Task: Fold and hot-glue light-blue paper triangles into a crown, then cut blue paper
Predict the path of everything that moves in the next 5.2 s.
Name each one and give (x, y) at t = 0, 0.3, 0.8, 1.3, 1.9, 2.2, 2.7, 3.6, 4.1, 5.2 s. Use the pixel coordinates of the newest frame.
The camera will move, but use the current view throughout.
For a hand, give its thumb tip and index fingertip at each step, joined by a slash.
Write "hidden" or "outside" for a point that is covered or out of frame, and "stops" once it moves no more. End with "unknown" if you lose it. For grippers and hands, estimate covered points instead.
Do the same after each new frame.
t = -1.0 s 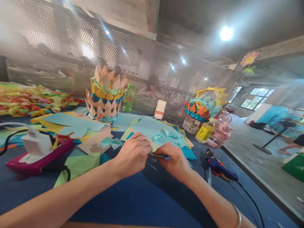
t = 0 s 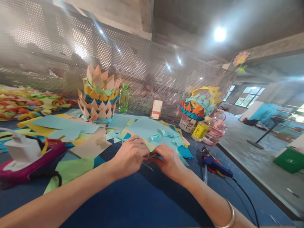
chain of light-blue folded paper triangles: (119, 137) (118, 141) (121, 142) (119, 145) (120, 142) (118, 139) (118, 138) (118, 135) (114, 135) (113, 130)
dark blue hot glue gun: (214, 165) (214, 165) (214, 165) (214, 165) (214, 165) (214, 165) (214, 165) (211, 161) (210, 160) (170, 148)
left hand: (146, 153)/(145, 159) (146, 151)/(147, 155) (149, 151)/(156, 145) (147, 152)/(154, 144) (148, 149)/(155, 144) (146, 145)/(148, 142) (145, 146)/(152, 147) (143, 145)/(148, 147) (141, 144)/(148, 146) (134, 141)/(142, 142)
right hand: (150, 159)/(152, 158) (151, 156)/(152, 156) (154, 153)/(157, 156) (152, 155)/(153, 155) (151, 156)/(150, 148) (156, 150)/(155, 145) (157, 149)/(151, 148) (219, 161)/(211, 155) (216, 165)/(213, 156) (169, 157)/(167, 155)

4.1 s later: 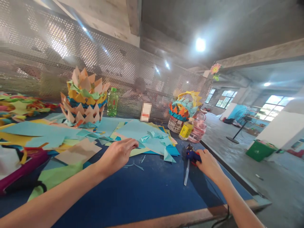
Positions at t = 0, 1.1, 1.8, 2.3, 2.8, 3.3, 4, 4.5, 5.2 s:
chain of light-blue folded paper triangles: (105, 139) (103, 134) (106, 134) (106, 134) (105, 133) (102, 132) (102, 132) (101, 133) (103, 134)
dark blue hot glue gun: (194, 156) (159, 147) (158, 148) (159, 147) (161, 147) (162, 146) (199, 157) stops
light-blue folded paper triangle: (168, 156) (168, 156) (168, 156) (168, 156) (168, 156) (168, 156) (168, 156) (168, 154) (153, 145)
left hand: (132, 146)/(138, 148) (125, 144)/(133, 145) (125, 147)/(136, 147) (124, 146)/(135, 146) (125, 145)/(135, 144) (126, 142)/(135, 142) (128, 143)/(136, 142) (130, 142)/(136, 143) (129, 144)/(134, 147)
right hand: (199, 160)/(196, 153) (158, 156)/(156, 155) (157, 158)/(158, 159) (157, 158)/(159, 159) (158, 156)/(160, 157) (167, 153)/(164, 146) (201, 161)/(199, 153) (170, 152)/(172, 155) (152, 148)/(154, 146)

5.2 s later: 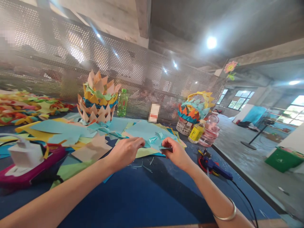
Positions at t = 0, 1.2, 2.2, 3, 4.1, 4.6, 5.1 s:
chain of light-blue folded paper triangles: (114, 134) (121, 139) (122, 137) (121, 140) (121, 140) (125, 138) (125, 139)
light-blue folded paper triangle: (163, 148) (154, 151) (154, 150) (156, 150) (154, 151) (154, 153) (156, 155)
left hand: (138, 145)/(143, 148) (148, 154)/(146, 153) (147, 152)/(146, 156) (149, 153)/(146, 155) (149, 153)/(147, 155) (145, 154)/(146, 157) (147, 156)/(147, 158)
right hand: (161, 150)/(163, 148) (160, 152)/(157, 150) (157, 152)/(159, 144) (158, 151)/(159, 154) (158, 154)/(157, 157) (156, 157)/(156, 159) (154, 159)/(152, 157)

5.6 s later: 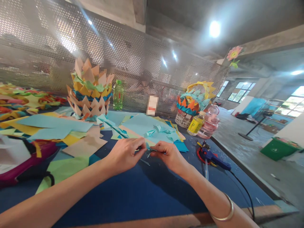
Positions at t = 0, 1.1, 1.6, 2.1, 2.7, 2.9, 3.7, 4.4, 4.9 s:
chain of light-blue folded paper triangles: (120, 132) (121, 134) (121, 134) (122, 134) (123, 135) (123, 135) (120, 142) (117, 140) (116, 139)
left hand: (143, 148)/(143, 151) (146, 149)/(150, 142) (147, 148)/(147, 152) (144, 149)/(146, 153) (144, 147)/(151, 146) (144, 148)/(150, 150) (145, 152)/(147, 154) (142, 147)/(144, 144) (141, 145)/(146, 150)
right hand: (150, 154)/(146, 153) (151, 152)/(148, 152) (149, 154)/(149, 154) (149, 156)/(151, 157) (152, 154)/(153, 156) (151, 154)/(151, 156) (149, 156)/(148, 155) (153, 150)/(149, 147) (156, 147)/(152, 145)

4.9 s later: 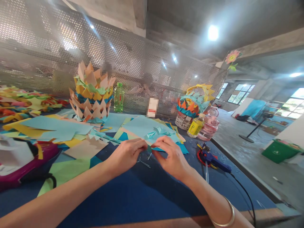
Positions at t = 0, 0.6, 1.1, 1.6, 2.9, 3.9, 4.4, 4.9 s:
chain of light-blue folded paper triangles: (117, 141) (115, 138) (111, 138) (113, 139) (113, 135) (111, 134) (107, 131) (106, 130)
dark blue hot glue gun: (212, 160) (211, 157) (209, 156) (205, 138) (168, 154) (171, 153) (172, 151) (226, 156)
light-blue folded paper triangle: (152, 148) (151, 148) (149, 148) (148, 146) (147, 145) (147, 143) (145, 139) (146, 140)
left hand: (141, 148)/(146, 152) (144, 146)/(146, 150) (141, 146)/(145, 150) (140, 145)/(144, 149) (138, 145)/(143, 149) (136, 144)/(143, 147) (135, 141)/(142, 142) (135, 142)/(143, 143)
right hand: (156, 149)/(152, 147) (216, 163)/(211, 154) (214, 162)/(210, 154) (206, 143)/(202, 138) (162, 161)/(172, 163) (164, 159)/(172, 162) (167, 159)/(174, 159) (220, 165)/(224, 159)

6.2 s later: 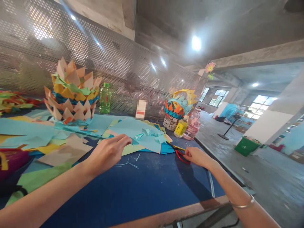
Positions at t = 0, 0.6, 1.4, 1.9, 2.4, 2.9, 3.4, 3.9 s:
chain of light-blue folded paper triangles: (89, 133) (89, 134) (84, 136) (86, 136) (89, 139) stops
light-blue folded paper triangle: hidden (166, 138) (140, 139) (139, 138) (139, 140) (135, 143) (134, 144) (133, 145)
right hand: (185, 156)/(187, 158) (168, 143)/(169, 137) (139, 139)/(142, 139) (142, 139)/(140, 140) (139, 141)/(139, 143) (138, 142)/(137, 146) (136, 144)/(136, 146) (135, 146)/(135, 147)

